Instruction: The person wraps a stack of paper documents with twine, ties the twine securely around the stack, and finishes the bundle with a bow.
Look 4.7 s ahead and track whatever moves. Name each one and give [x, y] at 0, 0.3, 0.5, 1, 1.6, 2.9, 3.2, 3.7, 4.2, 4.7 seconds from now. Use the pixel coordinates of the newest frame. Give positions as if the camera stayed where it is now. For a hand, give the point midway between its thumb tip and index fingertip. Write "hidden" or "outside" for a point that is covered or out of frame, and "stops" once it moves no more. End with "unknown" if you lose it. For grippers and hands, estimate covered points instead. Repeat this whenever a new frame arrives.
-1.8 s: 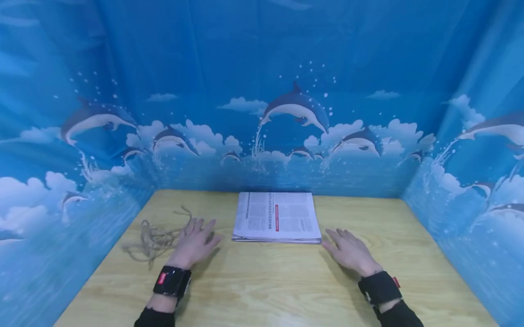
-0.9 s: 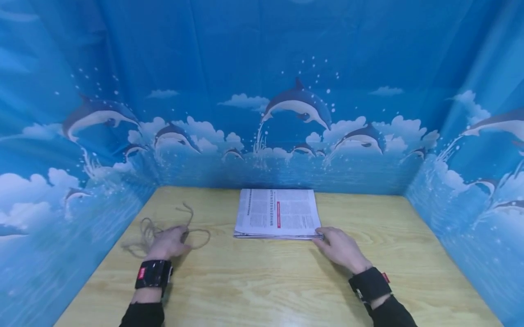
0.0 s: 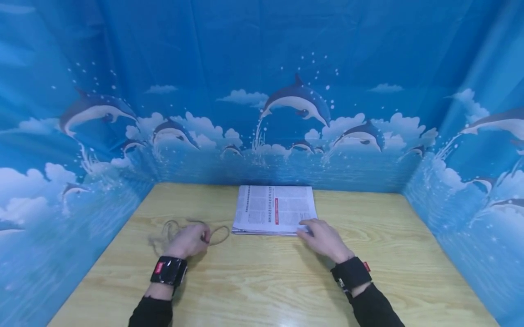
length of tan twine: [185, 233] [200, 238] [223, 243] [257, 247] [266, 239] [269, 235] [270, 237] [271, 240] stops
left hand: [205, 247] [217, 237] [232, 231] [265, 235] [257, 235] [196, 214] [172, 214] [200, 216] [253, 226] [255, 230]
right hand: [297, 228] [296, 230] [293, 232] [281, 235] [292, 225] [371, 201] [398, 198] [354, 207] [272, 254] [272, 254]

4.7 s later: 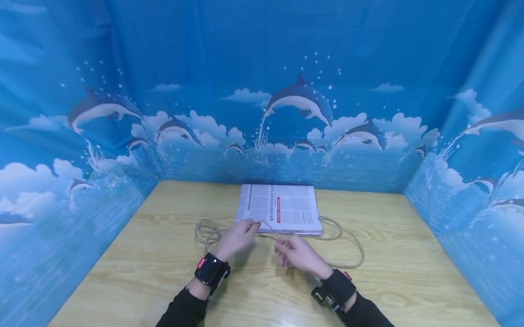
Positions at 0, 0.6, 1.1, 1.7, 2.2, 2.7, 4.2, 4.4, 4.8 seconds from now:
length of tan twine: [273, 238] [276, 236] [273, 239] [274, 243] [274, 245] [276, 242] [270, 241] [269, 241] [271, 249]
left hand: [257, 228] [245, 227] [230, 240] [223, 235] [205, 230] [215, 227] [159, 225] [185, 225] [205, 252]
right hand: [274, 251] [301, 224] [307, 247] [318, 251] [350, 232] [346, 231] [349, 249] [339, 250] [340, 254]

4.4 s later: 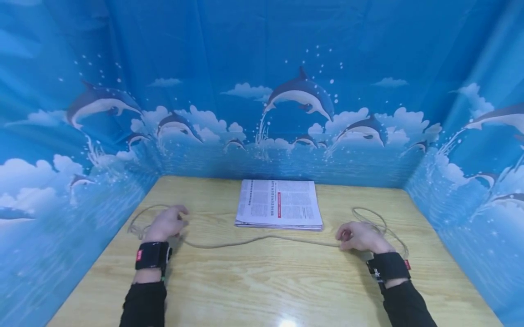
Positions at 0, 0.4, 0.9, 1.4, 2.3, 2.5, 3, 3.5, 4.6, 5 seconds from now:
left hand: [186, 221] [206, 247] [207, 241] [217, 242] [217, 232] [221, 226] [232, 213] [241, 207] stops
right hand: [339, 245] [340, 249] [340, 246] [334, 248] [334, 236] [330, 228] [315, 215] [317, 213] [315, 206] [306, 206]

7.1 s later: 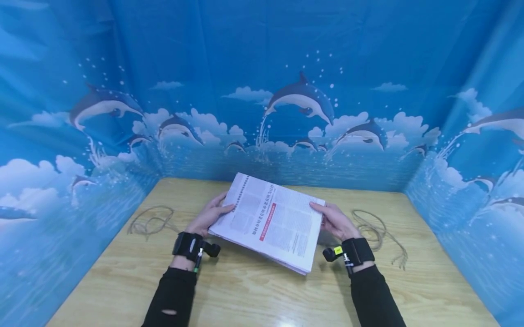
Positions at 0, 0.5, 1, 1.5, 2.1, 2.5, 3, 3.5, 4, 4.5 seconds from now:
stack of printed newspapers: [269, 222] [270, 209] [264, 225] [269, 227] [274, 232] [276, 229] [276, 227] [276, 230] stops
left hand: [233, 198] [233, 194] [236, 198] [244, 198] [250, 206] [248, 211] [248, 213] [245, 223] [242, 237] [244, 232]
right hand: [307, 204] [305, 208] [294, 224] [290, 220] [292, 221] [295, 219] [296, 219] [301, 223] [308, 237] [308, 233]

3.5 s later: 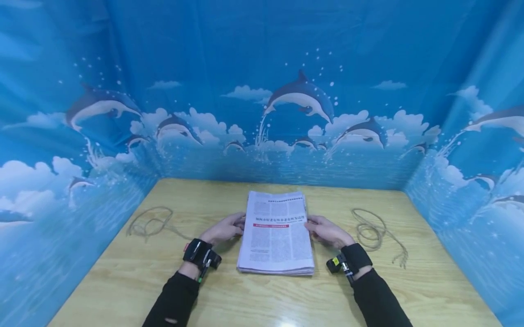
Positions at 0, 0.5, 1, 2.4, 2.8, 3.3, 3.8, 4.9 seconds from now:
length of tan twine: [273, 232] [273, 232] [274, 233] [274, 233] [275, 233] [275, 233] [276, 233] [276, 216]
left hand: [245, 223] [242, 237] [244, 232] [241, 232] [224, 229] [222, 223] [231, 221] [257, 199]
right hand: [301, 223] [309, 237] [309, 233] [312, 235] [326, 238] [326, 234] [313, 219] [290, 205]

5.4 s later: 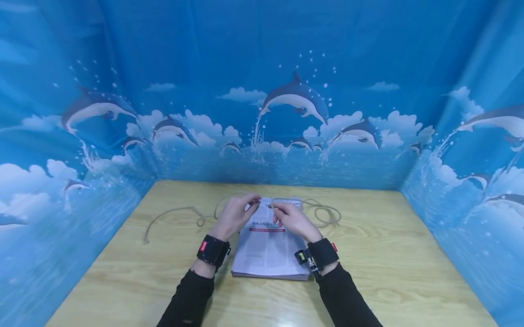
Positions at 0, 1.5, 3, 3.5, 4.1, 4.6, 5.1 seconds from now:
left hand: [259, 203] [263, 203] [262, 213] [239, 198] [212, 201] [181, 199] [223, 221]
right hand: [270, 209] [271, 203] [285, 201] [310, 195] [378, 194] [383, 201] [301, 230]

